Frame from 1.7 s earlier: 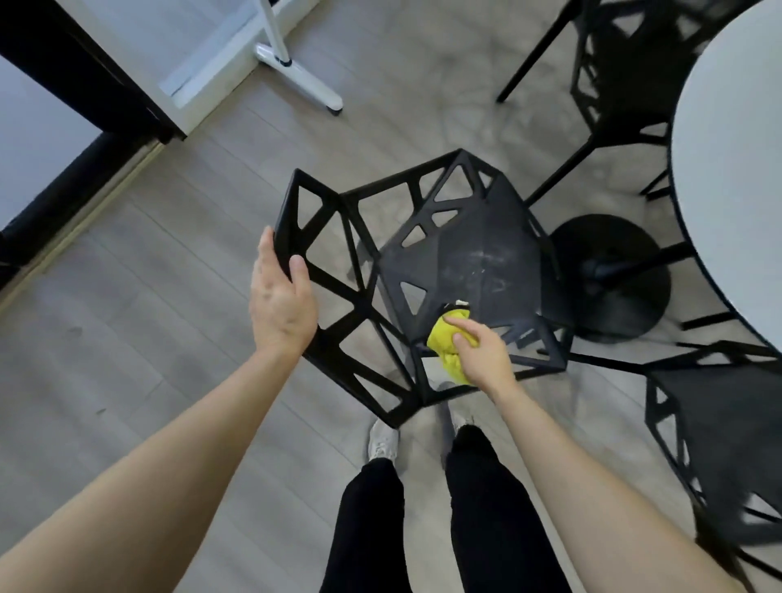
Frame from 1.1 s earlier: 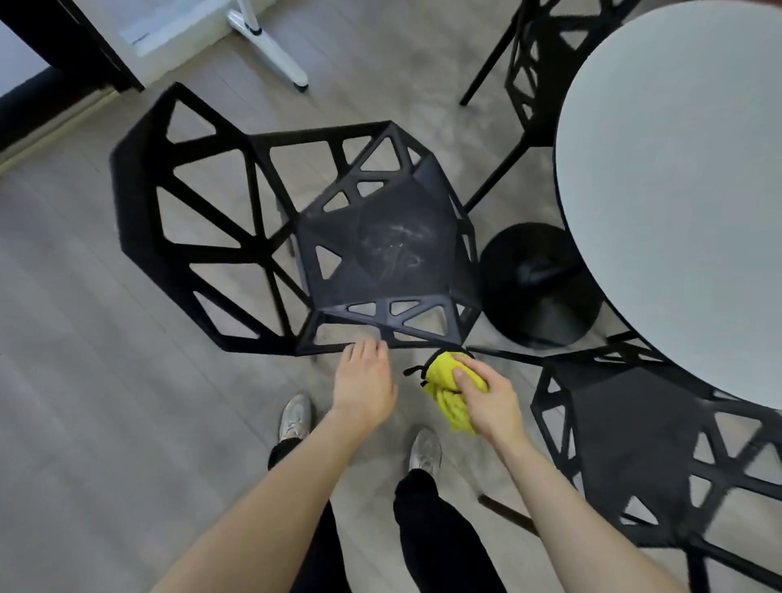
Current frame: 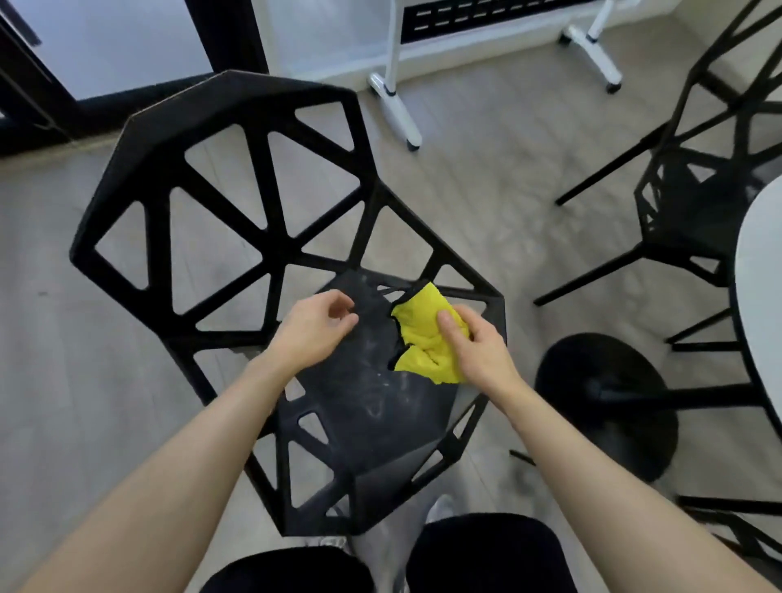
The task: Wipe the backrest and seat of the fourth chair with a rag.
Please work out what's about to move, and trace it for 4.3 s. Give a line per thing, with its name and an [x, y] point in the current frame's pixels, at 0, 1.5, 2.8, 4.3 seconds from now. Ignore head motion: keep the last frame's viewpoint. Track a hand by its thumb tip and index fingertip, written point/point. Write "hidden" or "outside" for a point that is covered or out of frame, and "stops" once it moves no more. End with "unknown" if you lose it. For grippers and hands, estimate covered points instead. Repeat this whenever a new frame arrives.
black geometric cut-out chair: [324, 328] [338, 288] [336, 286] [355, 290]
yellow rag with dark trim: [429, 335] [401, 210] [392, 194] [485, 300]
left hand: [357, 315]/[354, 307] [350, 178]/[347, 207] [345, 177]/[342, 206] [450, 237]/[453, 229]
right hand: [439, 307]/[434, 313] [400, 198]/[414, 202] [387, 179]/[399, 185] [482, 290]/[499, 291]

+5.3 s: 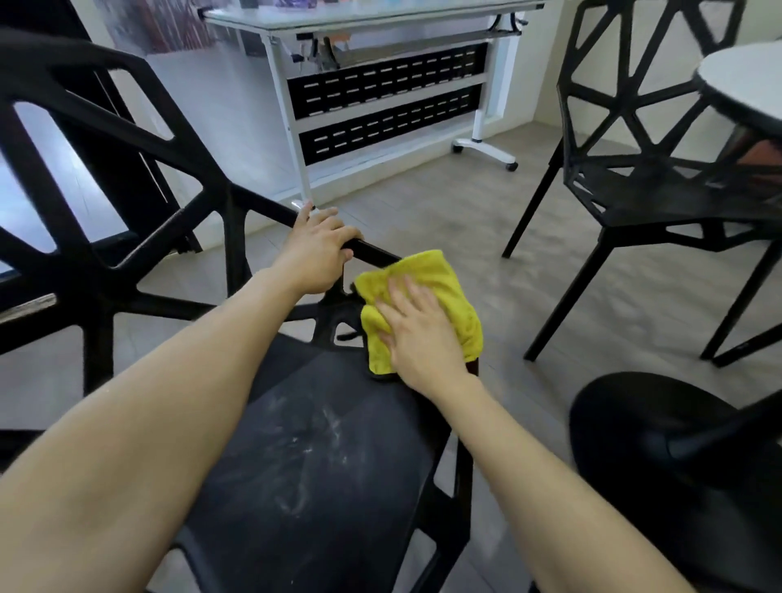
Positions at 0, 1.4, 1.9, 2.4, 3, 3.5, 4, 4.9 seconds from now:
black geometric cut-out chair: [238, 373] [198, 359] [196, 359] [195, 360] [199, 360] [204, 360] [204, 359] [174, 354]
yellow rag with dark trim: [418, 308] [227, 255] [234, 285] [298, 325] [267, 327] [291, 332] [301, 325] [166, 386]
left hand: [348, 250]/[360, 239] [155, 300]/[152, 233] [161, 304]/[157, 241] [168, 308]/[153, 229] [168, 300]/[176, 297] [166, 307]/[176, 302] [167, 310]/[177, 299] outside
right hand: [381, 336]/[380, 306] [262, 284]/[239, 269] [257, 286]/[246, 283] [335, 342]/[301, 325] [296, 340]/[278, 328] [325, 343]/[299, 330] [330, 349]/[307, 327] [198, 405]/[166, 392]

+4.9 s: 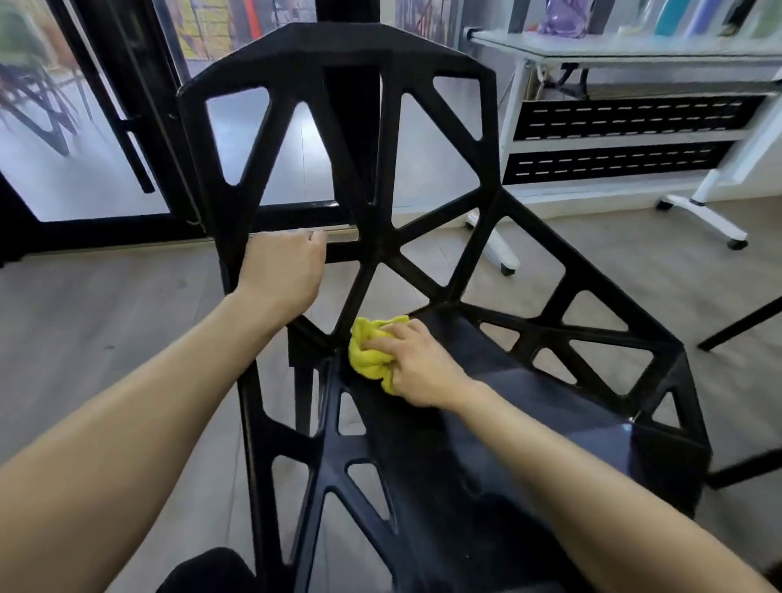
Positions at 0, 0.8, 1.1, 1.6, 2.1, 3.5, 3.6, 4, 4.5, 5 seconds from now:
black geometric cut-out chair: [403, 328] [401, 327] [401, 323] [406, 314] [402, 317] [409, 311] [409, 308] [407, 312] [415, 301] [424, 317]
yellow rag with dark trim: [375, 348] [394, 259] [429, 289] [402, 250] [353, 338] [458, 299] [408, 340] [392, 358] [417, 357] [456, 313]
left hand: [304, 256]/[304, 250] [304, 254]/[307, 243] [306, 256]/[309, 243] [320, 240]/[323, 230] [301, 285]/[300, 226] [272, 306]/[281, 270] [272, 304]/[283, 268] [285, 356]/[283, 313] [296, 320]/[296, 290] [435, 313]/[431, 290]
right hand: [395, 377]/[371, 353] [411, 266]/[393, 238] [442, 293]/[429, 278] [415, 260]/[400, 234] [368, 366]/[346, 337] [476, 326]/[460, 305] [423, 365]/[409, 346] [411, 388]/[394, 369] [414, 359]/[402, 328] [473, 306]/[448, 299]

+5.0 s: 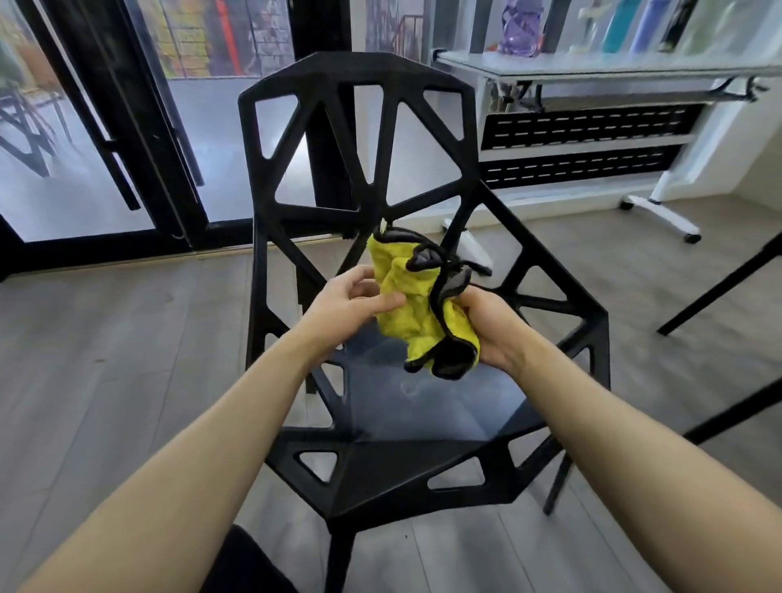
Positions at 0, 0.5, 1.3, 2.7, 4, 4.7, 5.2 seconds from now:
black geometric cut-out chair: [391, 306] [391, 306] [390, 299] [386, 267] [379, 259] [406, 257] [415, 268]
yellow rag with dark trim: [422, 300] [420, 297] [439, 322] [452, 351] [362, 412] [549, 370] [559, 375]
left hand: [402, 298]/[398, 280] [411, 245]/[407, 234] [305, 356]/[285, 372] [272, 322]/[253, 288] [268, 324]/[254, 304] [361, 411]/[355, 366] [390, 389]/[382, 370]
right hand: [436, 293]/[416, 290] [447, 302]/[454, 271] [413, 349]/[407, 323] [422, 355]/[424, 326] [329, 442]/[340, 392] [518, 388]/[525, 350] [539, 390]/[550, 359]

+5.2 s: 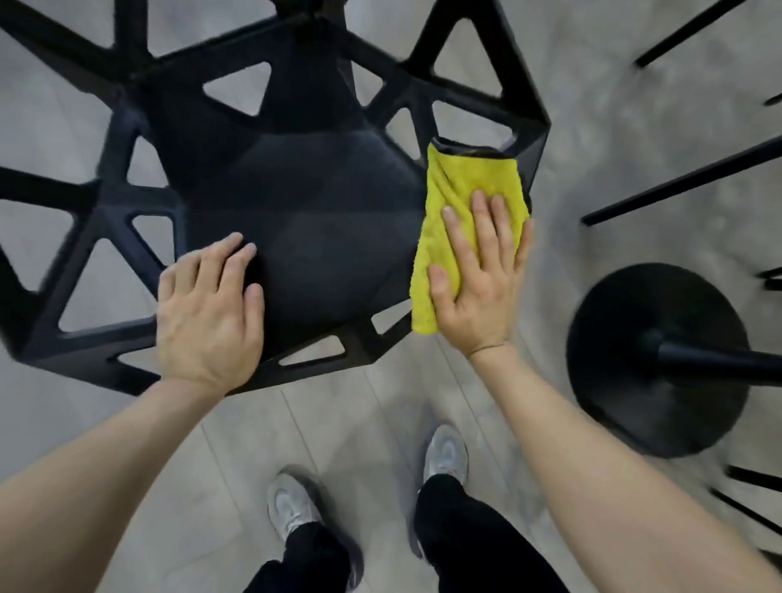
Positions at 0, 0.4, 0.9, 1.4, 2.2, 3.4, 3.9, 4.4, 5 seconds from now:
black geometric cut-out chair: [235, 64] [233, 63] [226, 93] [215, 99] [222, 106] [202, 144] [204, 122] [202, 110] [214, 98]
yellow rag with dark trim: [468, 229] [447, 246] [473, 169] [374, 129] [426, 171] [286, 215] [220, 223] [147, 261] outside
left hand: [252, 278]/[242, 242] [254, 283]/[244, 245] [273, 255]/[269, 213] [272, 259]/[271, 209] [281, 272]/[280, 218] [249, 285]/[241, 304] outside/[7, 198] outside/[1, 190] outside/[30, 227]
right hand: [441, 252]/[462, 204] [409, 259]/[435, 205] [455, 189]/[478, 130] [338, 150]/[353, 86] [381, 185]/[403, 116] [249, 247]/[239, 185] [178, 253]/[164, 182] [117, 293]/[82, 235] outside

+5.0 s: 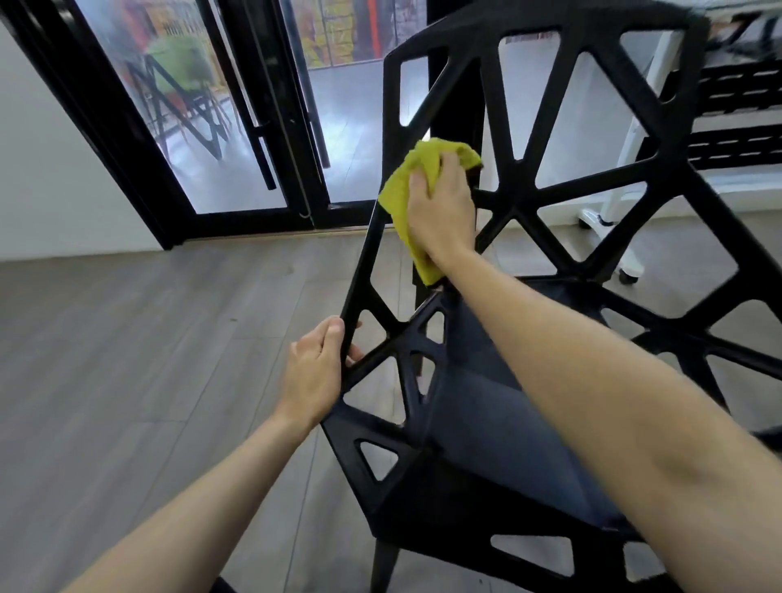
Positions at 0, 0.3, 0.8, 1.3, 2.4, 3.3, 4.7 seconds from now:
black geometric cut-out chair: [519, 291] [510, 288] [504, 285] [505, 285] [508, 288] [510, 294] [503, 301]
yellow rag with dark trim: [422, 199] [363, 250] [381, 193] [401, 219] [373, 291] [419, 379] [426, 343]
left hand: [334, 317]/[363, 330] [333, 321]/[360, 331] [335, 316]/[361, 328] [338, 316]/[361, 328] [329, 317]/[356, 339] [323, 314]/[349, 325] [321, 384]/[334, 358]
right hand: [418, 171]/[427, 164] [366, 255]/[364, 225] [382, 175]/[383, 158] [397, 210]/[391, 187] [373, 293]/[360, 259] [422, 382]/[418, 318] [435, 354]/[411, 319]

